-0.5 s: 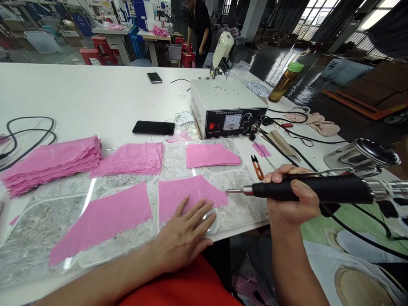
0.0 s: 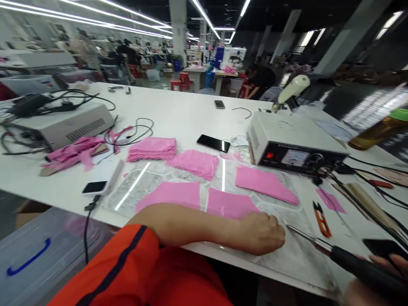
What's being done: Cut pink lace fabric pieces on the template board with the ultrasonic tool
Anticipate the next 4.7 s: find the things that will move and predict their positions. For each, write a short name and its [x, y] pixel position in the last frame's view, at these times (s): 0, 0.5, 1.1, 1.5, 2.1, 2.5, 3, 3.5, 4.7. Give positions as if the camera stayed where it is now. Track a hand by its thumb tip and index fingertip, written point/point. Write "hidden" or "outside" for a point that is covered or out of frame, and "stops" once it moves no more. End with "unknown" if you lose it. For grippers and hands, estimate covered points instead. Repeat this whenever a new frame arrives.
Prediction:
lined pink lace panel: [231, 205] [208, 189] [179, 199] [174, 202] [174, 170] [151, 146] [151, 146] [151, 146] hidden
lined pink lace panel: [173, 195] [173, 195] [173, 195] [168, 205] [170, 173] [149, 148] hidden hidden hidden
sheer pink lace piece: hidden hidden hidden hidden hidden hidden [191, 161] [194, 161] [165, 190]
left hand: [271, 238]/[270, 240] [195, 173]/[194, 175] [143, 203]/[146, 202] [139, 211]/[143, 206] [138, 158]/[139, 162] [129, 143]/[130, 146] [176, 168]/[175, 169] [179, 166]/[177, 168] [148, 184]/[149, 188]

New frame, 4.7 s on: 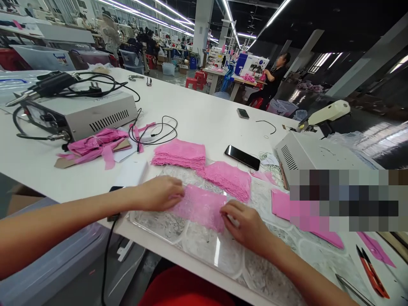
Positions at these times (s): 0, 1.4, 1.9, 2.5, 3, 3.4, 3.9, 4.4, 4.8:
sheer pink lace piece: hidden [227, 175] [265, 193] [273, 239] [265, 229] [264, 229] [264, 229] [263, 229] [264, 226]
left hand: [181, 196]/[181, 200] [226, 170]/[220, 168] [244, 193]/[245, 193] [276, 257]/[274, 259] [275, 267]/[278, 269] [272, 266]/[275, 269] [271, 268]/[275, 269] [271, 267]/[275, 270] [284, 270]/[280, 268]
right hand: [225, 212]/[219, 214] [227, 165]/[225, 166] [291, 199]/[288, 203] [310, 274]/[301, 274] [288, 268]/[289, 275] [290, 271]/[290, 278] [287, 270]/[289, 277] [291, 271]/[292, 281] [293, 273]/[292, 281]

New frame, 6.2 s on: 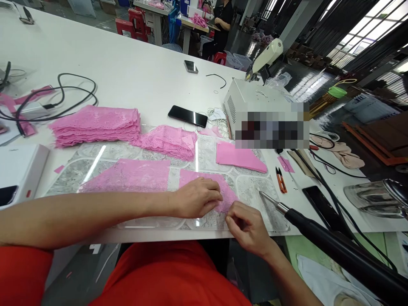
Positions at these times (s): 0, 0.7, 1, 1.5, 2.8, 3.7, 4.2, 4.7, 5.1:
sheer pink lace piece: [209, 180] [202, 193] [210, 197] [210, 197] [210, 197] [210, 197] [210, 197] hidden hidden
plain pink fabric piece: hidden hidden hidden hidden hidden [239, 157] [212, 186] [207, 192] [199, 180]
plain pink fabric piece: hidden hidden [232, 155] [235, 154] [234, 154] [243, 154] [216, 185] [213, 191] [204, 179]
left hand: [216, 202]/[218, 204] [178, 209]/[184, 209] [193, 163]/[195, 166] [227, 160]/[227, 154] [225, 161]/[224, 157] [230, 155]/[229, 157] [198, 194]/[196, 200] [193, 205]/[190, 209] [237, 207]/[236, 205]
right hand: [226, 214]/[231, 224] [220, 204]/[212, 203] [241, 165]/[239, 162] [239, 161]/[236, 160] [237, 161]/[233, 158] [235, 157]/[233, 156] [241, 190]/[236, 188] [247, 207]/[242, 202] [249, 207]/[248, 204]

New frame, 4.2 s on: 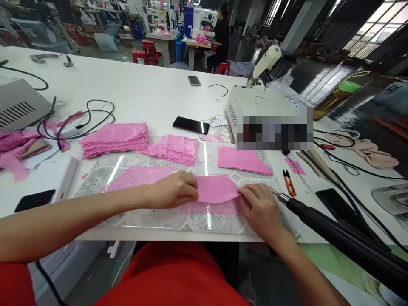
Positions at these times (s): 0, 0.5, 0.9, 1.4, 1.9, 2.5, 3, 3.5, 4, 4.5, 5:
plain pink fabric piece: [215, 190] [212, 196] [204, 184] [204, 184] [201, 183] [200, 183] [212, 203] stops
plain pink fabric piece: [215, 188] [214, 193] [207, 183] [211, 183] [214, 183] [218, 184] [222, 198] [155, 186] [135, 184] [121, 188] [111, 190]
left hand: [198, 196]/[197, 202] [193, 206]/[191, 211] [239, 210]/[239, 208] [243, 207]/[246, 210] [247, 203]/[245, 211] [244, 202]/[245, 211] [238, 183]/[238, 188] [141, 159]/[135, 166] [121, 179]/[122, 183] [100, 189]/[104, 195] [101, 197]/[111, 191]
right hand: [243, 192]/[238, 191] [249, 210]/[244, 205] [251, 210]/[250, 206] [252, 209]/[252, 208] [254, 208]/[252, 208] [254, 208]/[251, 208] [256, 218]/[254, 219] [207, 197]/[206, 194] [181, 176]/[183, 179] [167, 171]/[167, 169] [165, 194]/[160, 195]

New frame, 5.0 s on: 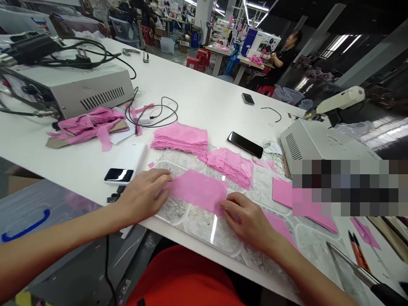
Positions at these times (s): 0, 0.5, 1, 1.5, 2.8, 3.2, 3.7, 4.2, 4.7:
plain pink fabric piece: [277, 226] [277, 226] [277, 226] [277, 226] [277, 226] [277, 226] [267, 229] [287, 235] [305, 245]
plain pink fabric piece: [198, 190] [201, 190] [200, 189] [203, 189] [209, 193] [214, 183] stops
left hand: [173, 189]/[177, 185] [182, 205]/[193, 189] [183, 205]/[195, 190] [182, 204]/[194, 189] [206, 209]/[220, 199] [207, 207]/[221, 197] [231, 228]/[249, 220] [241, 231]/[269, 229] [256, 236]/[281, 235]
right hand: [227, 208]/[218, 206] [231, 189]/[228, 188] [226, 183]/[226, 186] [224, 182]/[223, 184] [231, 214]/[225, 217] [238, 219]/[231, 218] [316, 262]/[310, 252] [334, 287]/[325, 271] [352, 300]/[349, 289]

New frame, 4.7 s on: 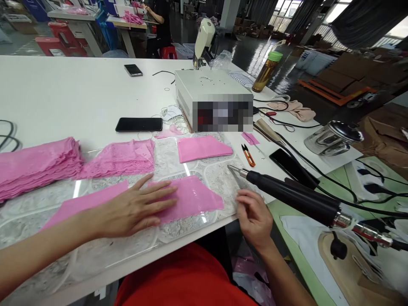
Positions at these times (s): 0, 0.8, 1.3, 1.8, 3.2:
black handheld ultrasonic tool: [302, 199] [310, 188] [335, 215] [327, 213] [307, 209]
left hand: [162, 222]/[181, 203] [198, 213]/[214, 207] [197, 215]/[212, 209] [197, 215]/[211, 209] [177, 221]/[193, 212]
right hand: [241, 204]/[237, 199] [295, 181]/[292, 165] [313, 208]/[295, 195] [303, 208]/[287, 195] [297, 213]/[281, 197]

